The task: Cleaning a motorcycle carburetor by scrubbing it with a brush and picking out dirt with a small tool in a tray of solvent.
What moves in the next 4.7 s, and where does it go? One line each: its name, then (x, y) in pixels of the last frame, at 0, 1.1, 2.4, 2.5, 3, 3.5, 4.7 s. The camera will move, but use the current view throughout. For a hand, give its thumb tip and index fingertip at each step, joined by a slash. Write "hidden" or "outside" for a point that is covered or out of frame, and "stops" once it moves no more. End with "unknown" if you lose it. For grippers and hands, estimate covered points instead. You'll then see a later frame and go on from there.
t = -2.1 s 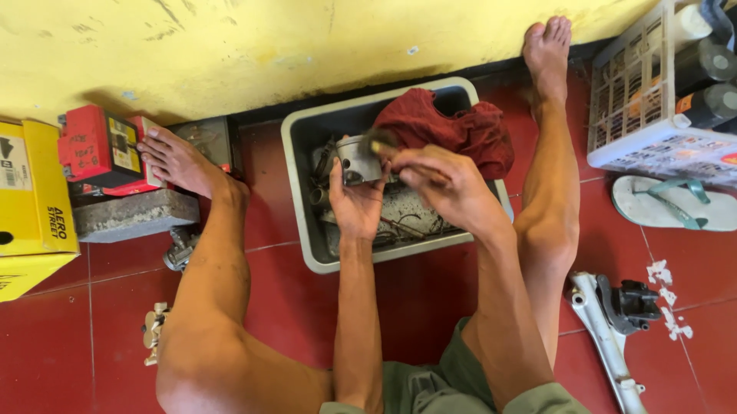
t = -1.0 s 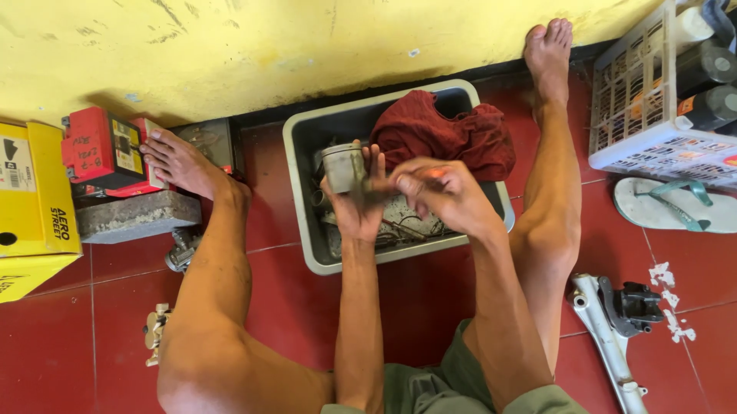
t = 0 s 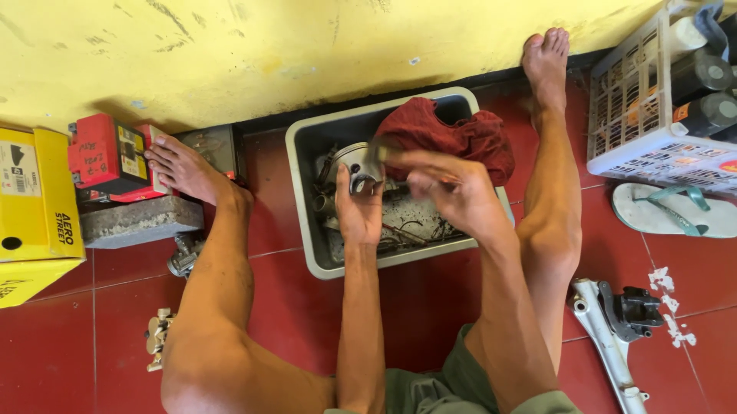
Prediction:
grey metal piston: (359, 167) (362, 165) (370, 189) (370, 194) (358, 189) (350, 175) (255, 103)
orange-handled brush: (403, 160) (408, 155) (406, 177) (411, 165) (409, 179) (426, 163) (352, 81)
left hand: (341, 168)/(345, 157) (347, 168)/(335, 140) (345, 168)/(350, 166) (346, 172)/(352, 172) (328, 167)/(339, 171) (327, 169)/(351, 166) (301, 132)/(287, 28)
right hand: (413, 181)/(397, 156) (402, 175)/(393, 150) (394, 178)/(405, 194) (406, 164)/(411, 176) (403, 180)/(411, 194) (419, 166)/(420, 159) (299, 110)/(298, 35)

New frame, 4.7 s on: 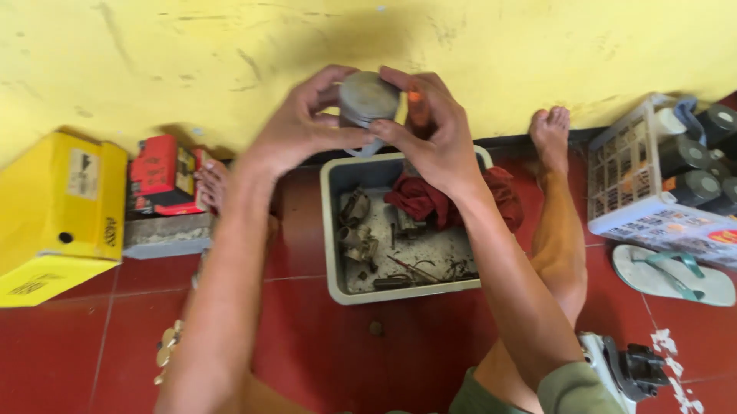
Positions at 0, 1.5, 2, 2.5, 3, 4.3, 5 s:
grey metal piston: (367, 109) (119, 402) (185, 377) stops
orange-handled brush: (416, 112) (204, 366) (214, 306) (364, 152) (435, 154) (562, 141) (505, 160)
dark red rag: (435, 199) (435, 199) (435, 199) (435, 199) (456, 171) (485, 140) (464, 169)
left hand: (368, 146)/(367, 74) (179, 373)/(136, 375) (183, 318)/(149, 308) (335, 146)/(326, 126) (416, 176)/(420, 158) (396, 225)/(393, 211) (387, 203)/(385, 204)
right hand: (373, 128)/(383, 77) (179, 380)/(165, 361) (189, 311)/(177, 302) (344, 144)/(331, 130) (431, 166)/(422, 157) (546, 109)/(550, 107) (485, 162)/(486, 159)

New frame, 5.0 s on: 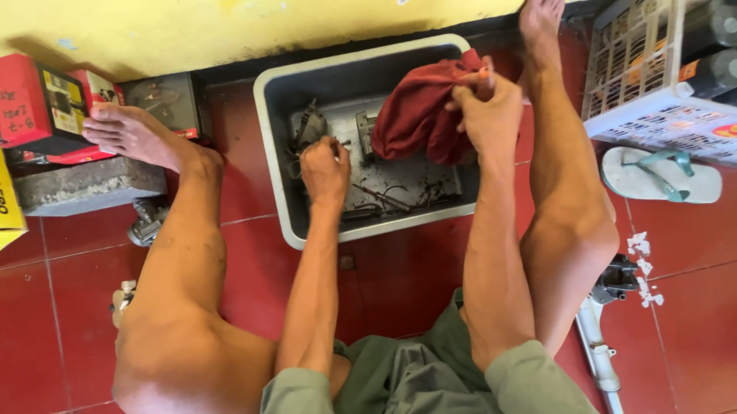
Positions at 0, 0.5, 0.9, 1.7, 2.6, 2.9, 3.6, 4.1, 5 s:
orange-handled brush: (484, 87) (475, 87) (471, 85) (430, 108) (352, 107) (362, 103) (365, 122) (378, 109) (381, 115)
dark red rag: (426, 112) (432, 110) (421, 114) (455, 109) (394, 169) (394, 169) (394, 169) (394, 169) (457, 125)
metal carburetor body: (297, 168) (297, 168) (297, 168) (324, 189) (335, 141) (339, 144) (342, 139) stops
left hand: (339, 149)/(336, 150) (365, 158)/(356, 180) (326, 144)/(322, 133) (314, 182)/(316, 165) (347, 138)/(343, 136) (345, 141)/(346, 139) (370, 162)/(346, 146) (378, 159)/(349, 142) (359, 147)/(342, 142)
right hand: (457, 91)/(459, 87) (450, 91)/(451, 86) (445, 85)/(449, 68) (411, 118)/(416, 112) (333, 100)/(345, 122) (338, 90)/(338, 107) (359, 129)/(365, 127) (372, 107)/(369, 124) (370, 112)/(369, 100)

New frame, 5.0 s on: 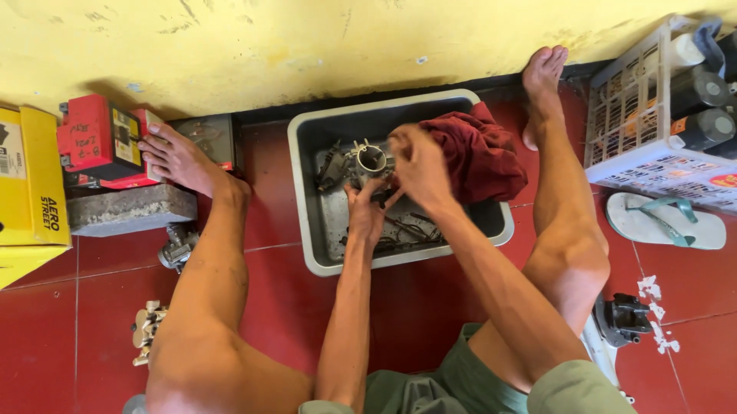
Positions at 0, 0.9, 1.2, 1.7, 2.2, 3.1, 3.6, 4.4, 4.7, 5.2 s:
orange-handled brush: (403, 147) (733, 111) (661, 173) (607, 117) (402, 109) (396, 141) (402, 153) (390, 157) (394, 168) (399, 163)
dark red rag: (472, 155) (636, 110) (576, 161) (523, 155) stops
metal carburetor body: (368, 166) (545, 104) (557, 142) (539, 110) (356, 137) (362, 173) (362, 166) (368, 172) (370, 172) (378, 175)
left hand: (381, 176)/(365, 171) (559, 136)/(532, 111) (574, 164)/(535, 144) (566, 134)/(520, 118) (380, 152)/(346, 150) (362, 179)/(363, 174) (368, 178)/(371, 175) (369, 175)/(373, 172) (375, 179)/(378, 176) (379, 182)/(383, 171)
right hand: (393, 144)/(393, 134) (690, 94)/(707, 85) (626, 177)/(668, 161) (591, 114)/(599, 98) (393, 115)/(390, 137) (399, 127)/(386, 143) (396, 138)/(394, 163) (378, 155)/(378, 158) (382, 160)/(402, 181) (391, 156)/(407, 178)

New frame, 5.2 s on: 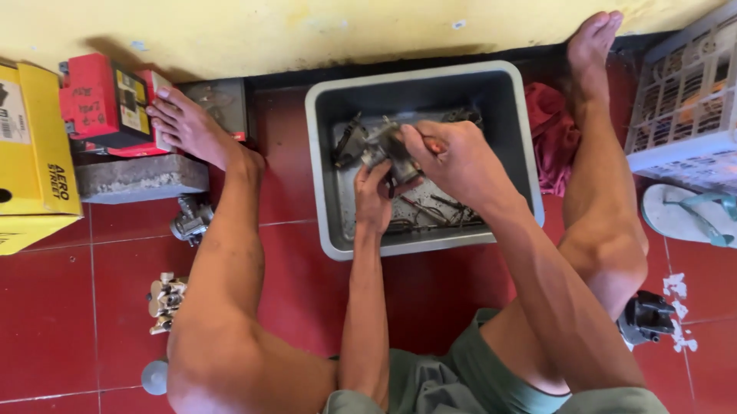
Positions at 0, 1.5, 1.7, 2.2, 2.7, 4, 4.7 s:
orange-handled brush: (415, 144) (421, 136) (428, 134) (410, 145) (417, 141) (420, 145) (427, 154)
metal carburetor body: (389, 152) (386, 150) (385, 148) (376, 142) (378, 141) (378, 149) (386, 146)
left hand: (390, 160)/(394, 148) (360, 150)/(381, 142) (362, 150)/(380, 141) (390, 171)/(378, 143) (352, 162)/(382, 137) (345, 159)/(384, 144) (374, 155)/(379, 143)
right hand: (407, 135)/(422, 161) (409, 123)/(416, 160) (417, 120)/(424, 157) (402, 131)/(428, 163) (395, 127)/(427, 159) (403, 127)/(423, 173) (419, 136)/(406, 161)

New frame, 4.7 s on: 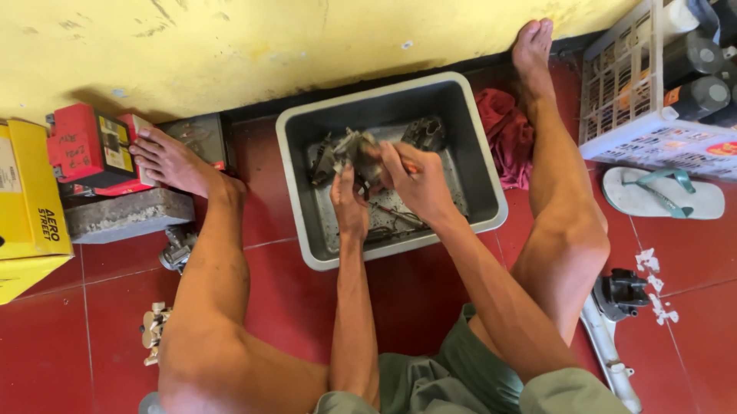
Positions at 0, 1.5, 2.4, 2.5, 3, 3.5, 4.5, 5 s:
orange-handled brush: (389, 159) (392, 167) (397, 157) (396, 161) (396, 152) (414, 150) (400, 146) (388, 164)
metal carburetor body: (359, 159) (361, 165) (352, 172) (347, 175) (350, 181) (348, 178) (343, 159) (347, 157)
left hand: (348, 168)/(353, 157) (339, 166)/(362, 172) (336, 170)/(355, 174) (330, 172)/(348, 168) (316, 174)/(353, 163) (316, 177)/(358, 167) (362, 167)/(340, 152) (364, 166)/(353, 153)
right hand: (379, 143)/(371, 167) (385, 149)/(380, 174) (398, 137)/(383, 157) (401, 139)/(387, 158) (414, 128)/(390, 147) (427, 123)/(400, 142) (412, 135)/(388, 142) (392, 144)/(375, 161)

